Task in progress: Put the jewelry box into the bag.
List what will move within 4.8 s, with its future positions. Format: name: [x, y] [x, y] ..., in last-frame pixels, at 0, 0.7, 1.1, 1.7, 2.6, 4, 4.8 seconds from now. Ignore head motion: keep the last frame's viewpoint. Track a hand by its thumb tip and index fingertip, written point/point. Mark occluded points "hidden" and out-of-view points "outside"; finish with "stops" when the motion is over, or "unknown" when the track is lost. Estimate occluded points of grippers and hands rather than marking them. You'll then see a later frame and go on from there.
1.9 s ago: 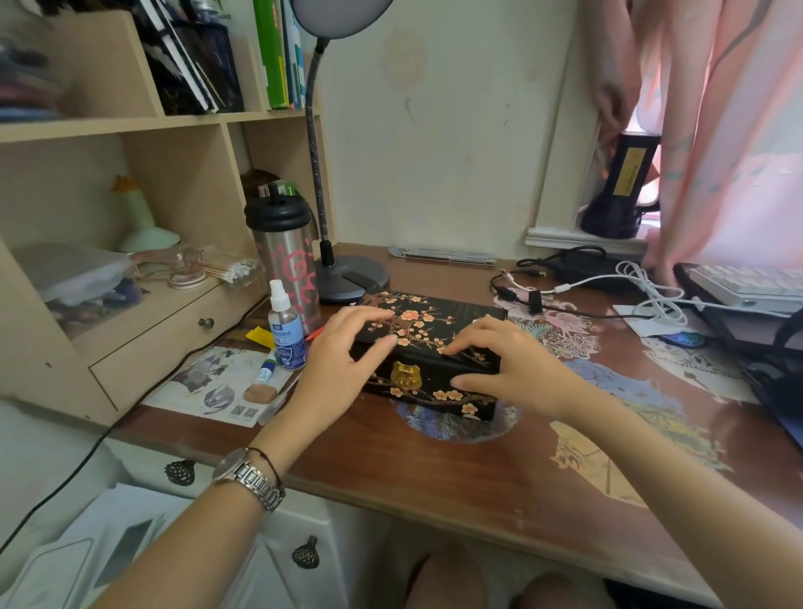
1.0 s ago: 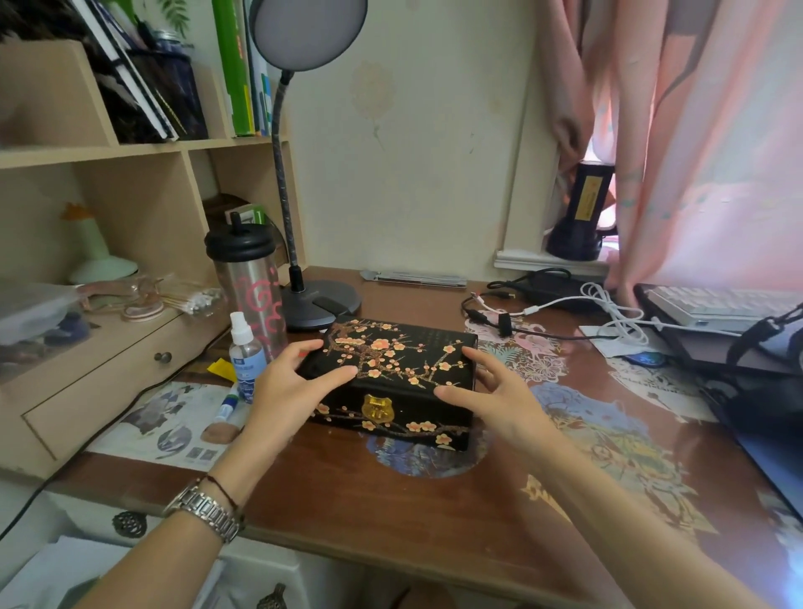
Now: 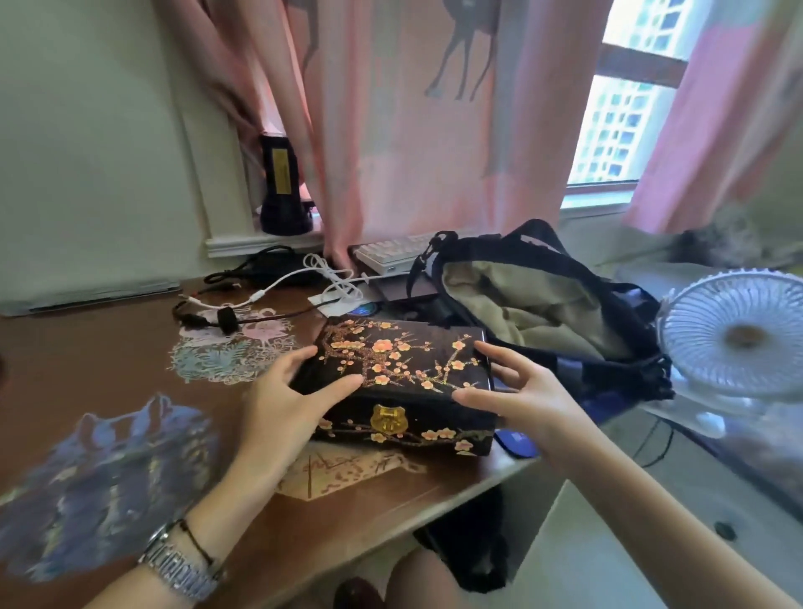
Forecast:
black floral jewelry box: [395, 382] [481, 398] [477, 394] [481, 404] [531, 377] [593, 342] [599, 335]
black bag with beige lining: [537, 314] [537, 314] [537, 314] [537, 314] [537, 314] [547, 288] [526, 291]
left hand: [360, 378]/[321, 341] [444, 392]/[405, 346] [433, 369]/[408, 332] [430, 389]/[419, 340] [478, 334]/[483, 301] [532, 263]/[562, 273] [555, 233]/[597, 239]
right hand: [458, 406]/[465, 340] [544, 433]/[559, 367] [563, 424]/[572, 380] [556, 451]/[579, 384] [629, 405]/[670, 343] [664, 374]/[725, 325] [667, 358]/[734, 321]

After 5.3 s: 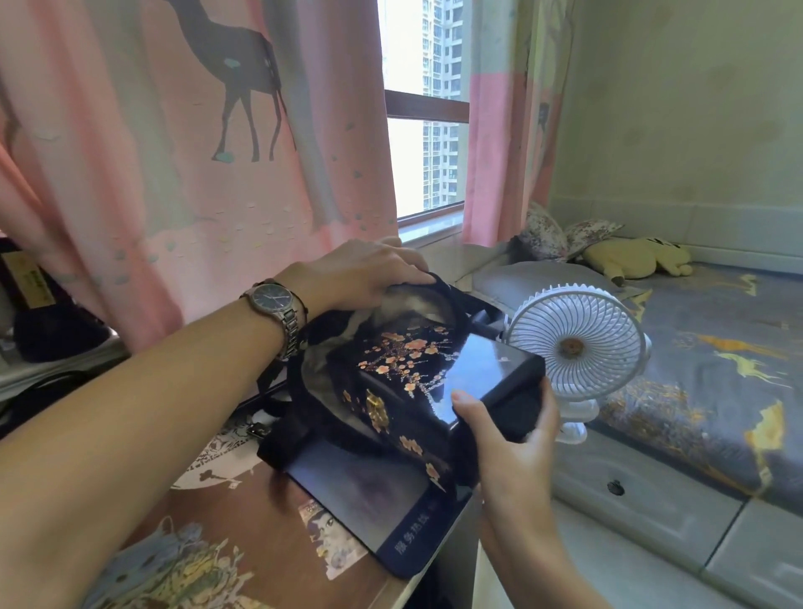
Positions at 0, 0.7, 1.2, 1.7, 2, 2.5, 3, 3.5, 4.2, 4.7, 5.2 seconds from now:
black floral jewelry box: [437, 393] [410, 379] [405, 389] [398, 393] [394, 378] [412, 373] [411, 381] [423, 377] [420, 382] [421, 390] [416, 391]
black bag with beige lining: [376, 364] [388, 371] [393, 377] [392, 387] [387, 379] [396, 377] [410, 383] [414, 382] [412, 386] [397, 382] [389, 388]
left hand: [400, 281]/[439, 279] [408, 299]/[442, 285] [413, 305]/[443, 288] [410, 312]/[439, 296] [386, 304]/[435, 298] [390, 298]/[435, 294] [445, 324]/[454, 305] [445, 314]/[446, 312] [440, 338]/[443, 329] [321, 382]/[306, 324] [288, 392]/[287, 365]
right hand: [453, 397]/[530, 357] [382, 372]/[478, 384] [401, 443]/[456, 398] [388, 464]/[409, 398] [381, 416]/[409, 368] [418, 412]/[442, 364] [395, 431]/[427, 376] [419, 413]/[433, 365] [417, 406]/[437, 358] [420, 426]/[440, 371] [415, 420]/[437, 368]

